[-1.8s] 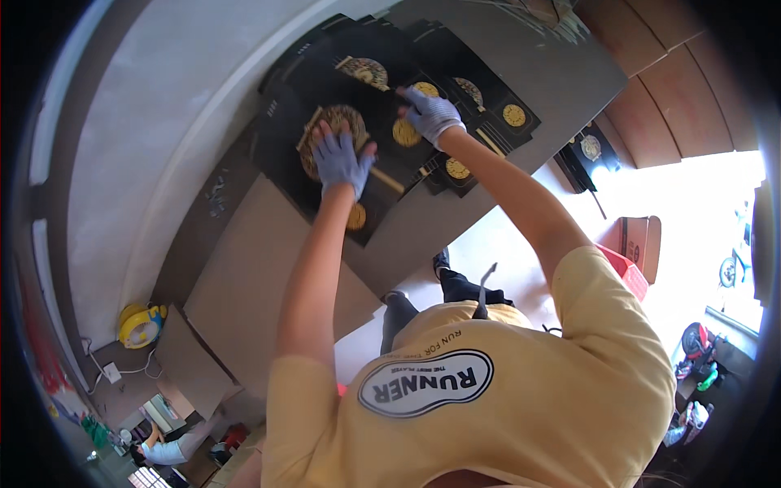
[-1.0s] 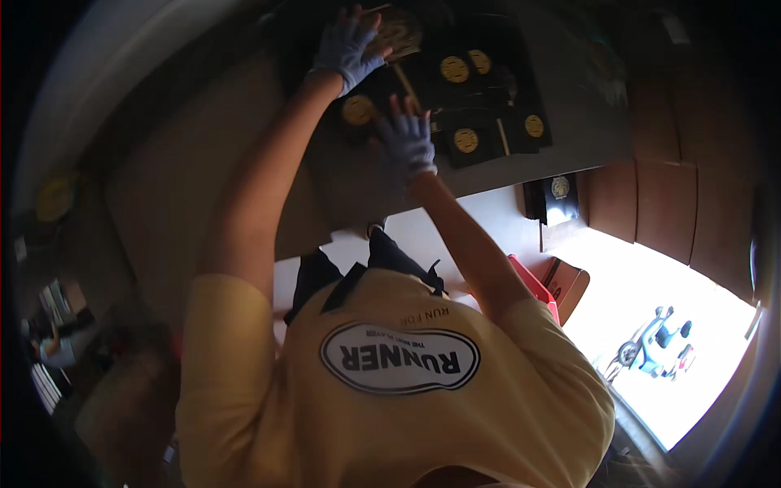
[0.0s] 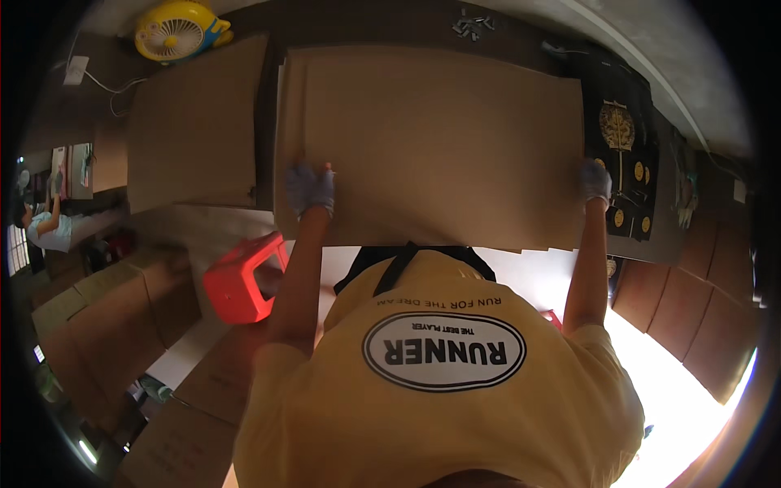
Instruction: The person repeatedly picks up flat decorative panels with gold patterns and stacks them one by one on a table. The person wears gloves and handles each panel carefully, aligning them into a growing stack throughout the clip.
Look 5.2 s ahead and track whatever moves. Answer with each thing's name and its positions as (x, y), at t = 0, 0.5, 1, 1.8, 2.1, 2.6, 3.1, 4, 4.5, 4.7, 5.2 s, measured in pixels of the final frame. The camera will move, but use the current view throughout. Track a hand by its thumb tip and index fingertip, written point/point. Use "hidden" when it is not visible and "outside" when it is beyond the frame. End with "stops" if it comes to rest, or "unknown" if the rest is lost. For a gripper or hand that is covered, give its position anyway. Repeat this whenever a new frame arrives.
black paper garment panel with gold pattern: (433, 146) (472, 160) (452, 160) (455, 176) (455, 170) (460, 164) (456, 165) (457, 161) (456, 158) (453, 158) (453, 164)
left hand: (321, 164)/(303, 159) (442, 138)/(426, 104) (430, 128)/(424, 104) (431, 125)/(430, 102) (446, 160)/(437, 130) (479, 224)/(466, 192) (477, 220)/(463, 187) (464, 173)/(459, 141) (465, 165)/(460, 135) (464, 166)/(458, 136) (469, 172)/(463, 141)
right hand: (580, 159)/(582, 159) (509, 130)/(517, 101) (453, 138)/(461, 112) (456, 137)/(467, 110) (456, 139)/(464, 111) (382, 38)/(387, 7) (361, 294)/(342, 282) (483, 93)/(486, 69) (477, 229)/(482, 193) (475, 218)/(481, 184) (485, 53)/(493, 56)

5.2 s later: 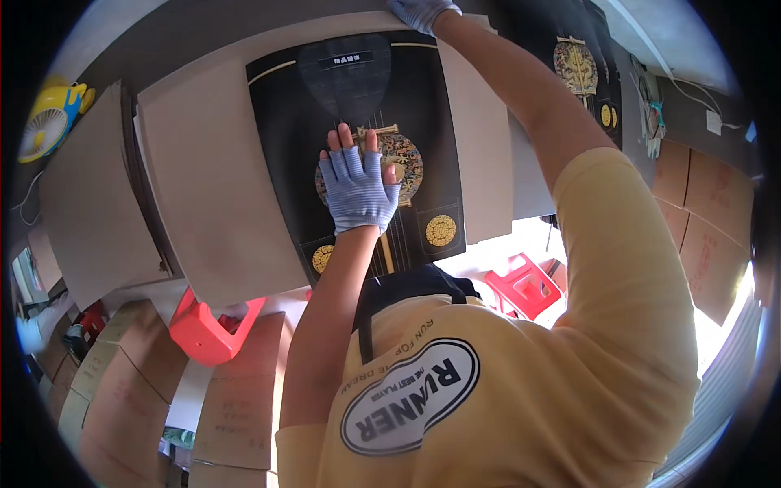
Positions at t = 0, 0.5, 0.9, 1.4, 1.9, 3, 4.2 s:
black paper garment panel with gold pattern: (366, 159) (364, 157) (359, 156) (359, 158) (355, 166) (359, 173) (359, 157)
left hand: (388, 164)/(371, 128) (378, 150)/(360, 117) (375, 148)/(359, 115) (376, 175)/(366, 136) (369, 238)/(365, 191) (372, 240)/(367, 181) (388, 256)/(378, 196)
right hand: (386, 1)/(397, 3) (404, 198)/(389, 168) (438, 273)/(430, 259) (413, 232)/(403, 244) (409, 252)/(411, 242) (424, 241)/(418, 217) (364, 57)/(347, 30)

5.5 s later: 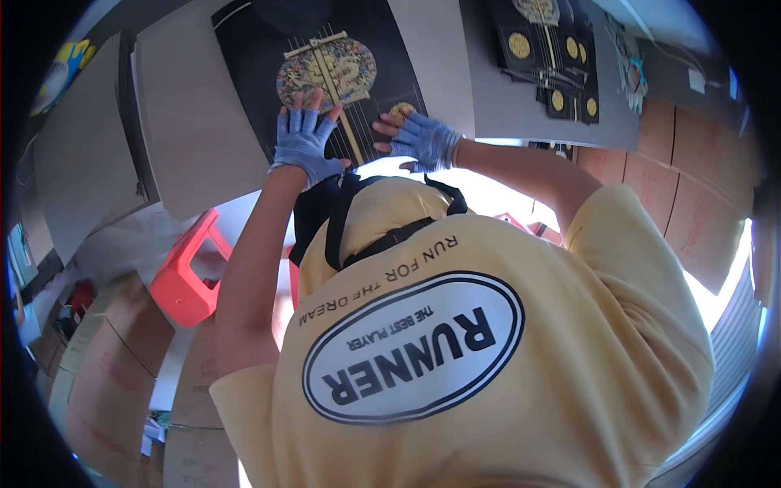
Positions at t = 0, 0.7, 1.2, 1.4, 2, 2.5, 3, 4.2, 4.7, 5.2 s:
black paper garment panel with gold pattern: (325, 71) (343, 89) (328, 78) (324, 81) (328, 72) (329, 72) (326, 86) (513, 17) (529, 7) (542, 8)
black paper garment panel with gold pattern: hidden hidden hidden hidden hidden hidden hidden (339, 22) (339, 22) (293, 69)
right hand: (399, 165)/(373, 143) outside (270, 1)/outside (304, 47)/(292, 16) (382, 190)/(386, 163) (391, 146)/(379, 149) (379, 151)/(372, 166) (505, 73)/(522, 56) (519, 68)/(542, 53) (481, 33)/(490, 38)

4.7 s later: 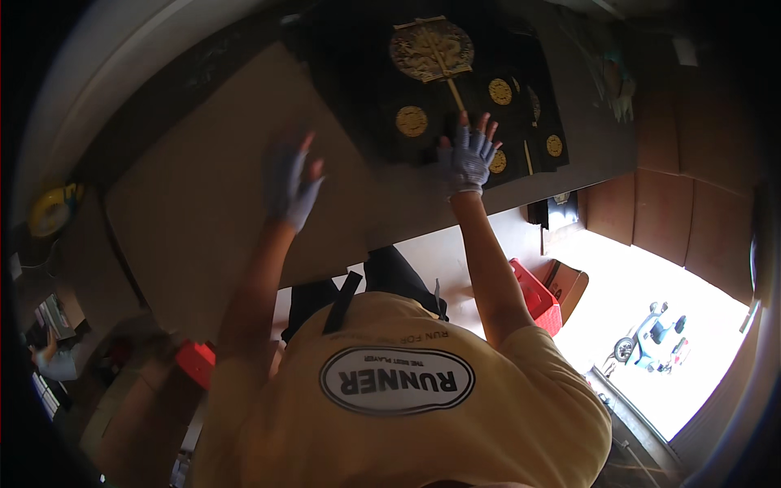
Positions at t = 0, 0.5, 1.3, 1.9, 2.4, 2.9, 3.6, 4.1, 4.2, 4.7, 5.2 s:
black paper garment panel with gold pattern: (232, 183) (216, 218) (239, 212) (227, 247) (239, 235) (237, 231) (253, 240) (251, 227) (243, 227) (238, 228) (235, 215)
left hand: (320, 162)/(309, 133) (191, 273)/(171, 276) (163, 264)/(161, 267) (159, 249)/(152, 238) (219, 193)/(203, 173) (216, 195)/(201, 177) (217, 191)/(203, 173) (217, 183)/(203, 164) (214, 174)/(201, 156) (217, 170)/(202, 152) (247, 234)/(235, 209)
right hand: (440, 139)/(462, 111) (383, 115)/(401, 112) (411, 135)/(420, 124) (347, 134)/(347, 102) (239, 190)/(233, 155) (242, 201)/(238, 167) (242, 203)/(234, 169) unknown

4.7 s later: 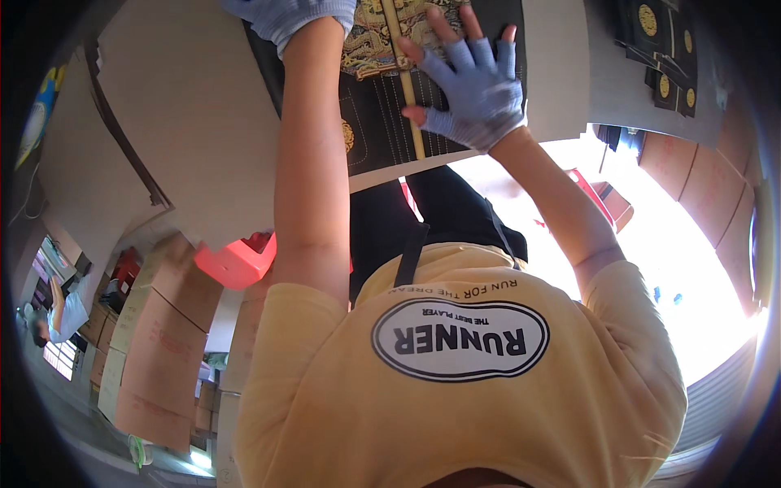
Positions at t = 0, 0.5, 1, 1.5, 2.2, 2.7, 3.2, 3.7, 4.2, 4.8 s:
black paper garment panel with gold pattern: (390, 30) (377, 8) (384, 41) (390, 62) (377, 10) (381, 24) (378, 11) (384, 10) (412, 9) (402, 6)
left hand: outside (369, 56)/(356, 14) (385, 129)/(382, 43) (392, 129)/(376, 36) (393, 132)/(387, 42) unknown
right hand: (402, 103)/(398, 37) (398, 120)/(397, 73) (428, 135)/(423, 90) (445, 138)/(438, 92) (433, 92)/(420, 44) outside (437, 45)/outside (465, 150)/(449, 127) unknown

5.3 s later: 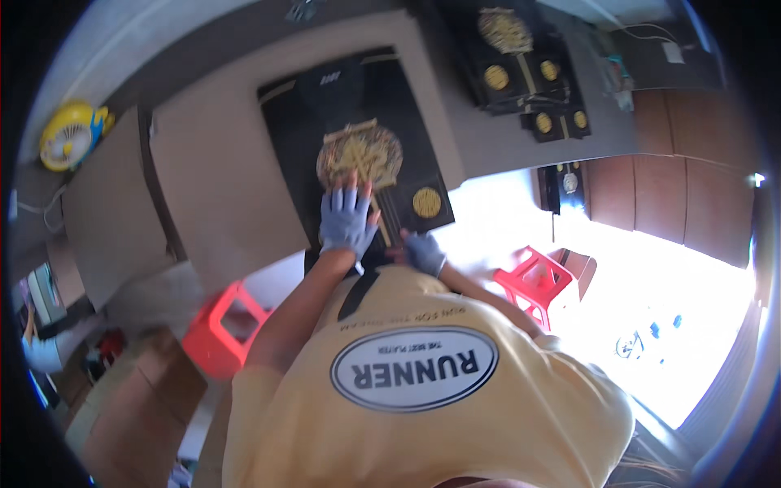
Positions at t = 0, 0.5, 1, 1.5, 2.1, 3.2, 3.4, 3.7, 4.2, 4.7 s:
black paper garment panel with gold pattern: (359, 154) (507, 38) (528, 60) stops
black paper garment panel with gold pattern: hidden (306, 128) (302, 142) (320, 139) (338, 142) (340, 160) (340, 160) (338, 160) (324, 147) (332, 145)
left hand: (375, 213)/(370, 180) (335, 225)/(325, 194) (280, 220)/(254, 203) (226, 206)/(205, 215) (310, 129)/(282, 104) (294, 123)/(278, 102) (295, 125)/(281, 103) (296, 127)/(283, 104) (343, 183)/(329, 156) (349, 189)/(337, 162)
right hand: (407, 226)/(397, 238) (524, 90)/(532, 87) (428, 102)/(450, 87) (467, 89)/(471, 93) (353, 96)/(352, 66) (326, 135)/(325, 98) (326, 136)/(324, 100) (327, 137)/(327, 101) (345, 164)/(341, 133) (352, 100)/(344, 76)

